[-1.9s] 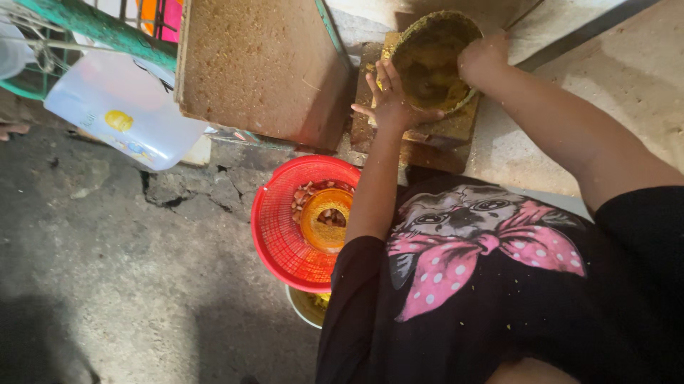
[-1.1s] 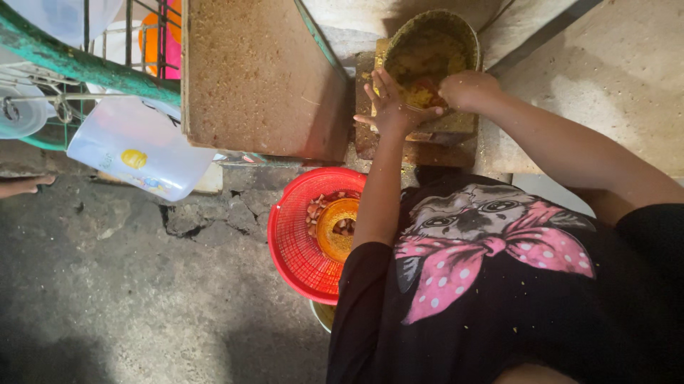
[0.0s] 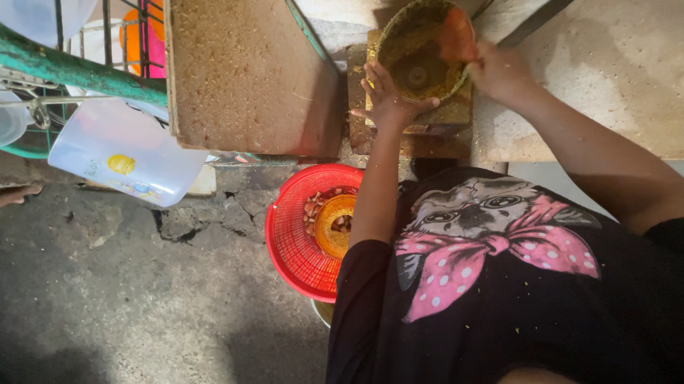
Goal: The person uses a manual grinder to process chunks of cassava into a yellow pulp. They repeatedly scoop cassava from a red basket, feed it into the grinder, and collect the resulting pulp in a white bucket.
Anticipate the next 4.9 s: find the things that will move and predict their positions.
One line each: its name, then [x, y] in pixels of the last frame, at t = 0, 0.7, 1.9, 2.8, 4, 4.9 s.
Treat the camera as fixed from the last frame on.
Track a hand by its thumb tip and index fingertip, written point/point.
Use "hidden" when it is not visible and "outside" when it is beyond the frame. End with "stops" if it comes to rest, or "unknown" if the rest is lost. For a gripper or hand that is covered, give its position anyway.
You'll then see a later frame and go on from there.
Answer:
red plastic spatula: [458, 36] hidden [443, 28] [414, 64] hidden [446, 36]
right hand: [472, 69]/[473, 58] [442, 48]/[445, 50] [474, 49]/[474, 43] [430, 69]/[435, 64] [435, 109]/[441, 105] [462, 63]/[466, 62]

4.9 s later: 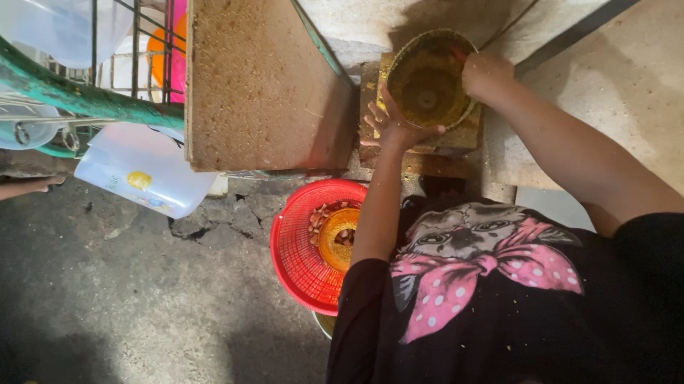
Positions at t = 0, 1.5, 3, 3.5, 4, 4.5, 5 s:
red plastic spatula: [458, 54] [439, 87] [433, 122] [441, 119] [443, 116] [463, 52] [442, 82]
left hand: [442, 131]/[381, 87] [447, 141]/[387, 96] [445, 142]/[410, 90] [446, 137]/[405, 85] [445, 133]/[384, 88] [450, 137]/[397, 83] [441, 145]/[385, 100]
right hand: [473, 82]/[477, 81] [472, 87]/[462, 75] [441, 134]/[449, 130] [461, 122]/[467, 125] [465, 122]/[472, 124] [479, 79]/[481, 68] [454, 81]/[456, 81]

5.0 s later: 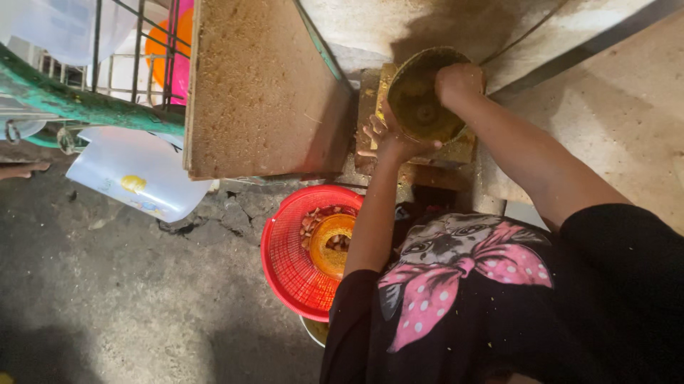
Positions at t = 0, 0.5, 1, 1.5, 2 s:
red plastic spatula: [437, 88] [419, 112] [443, 79] [487, 83] hidden
left hand: [436, 149]/[381, 105] [438, 148]/[378, 101] [440, 146]/[383, 101] [444, 146]/[389, 91] [438, 143]/[376, 96]
right hand: [449, 88]/[451, 88] [423, 112]/[427, 109] [476, 85]/[463, 74] [463, 105]/[466, 99] [434, 138]/[440, 129]

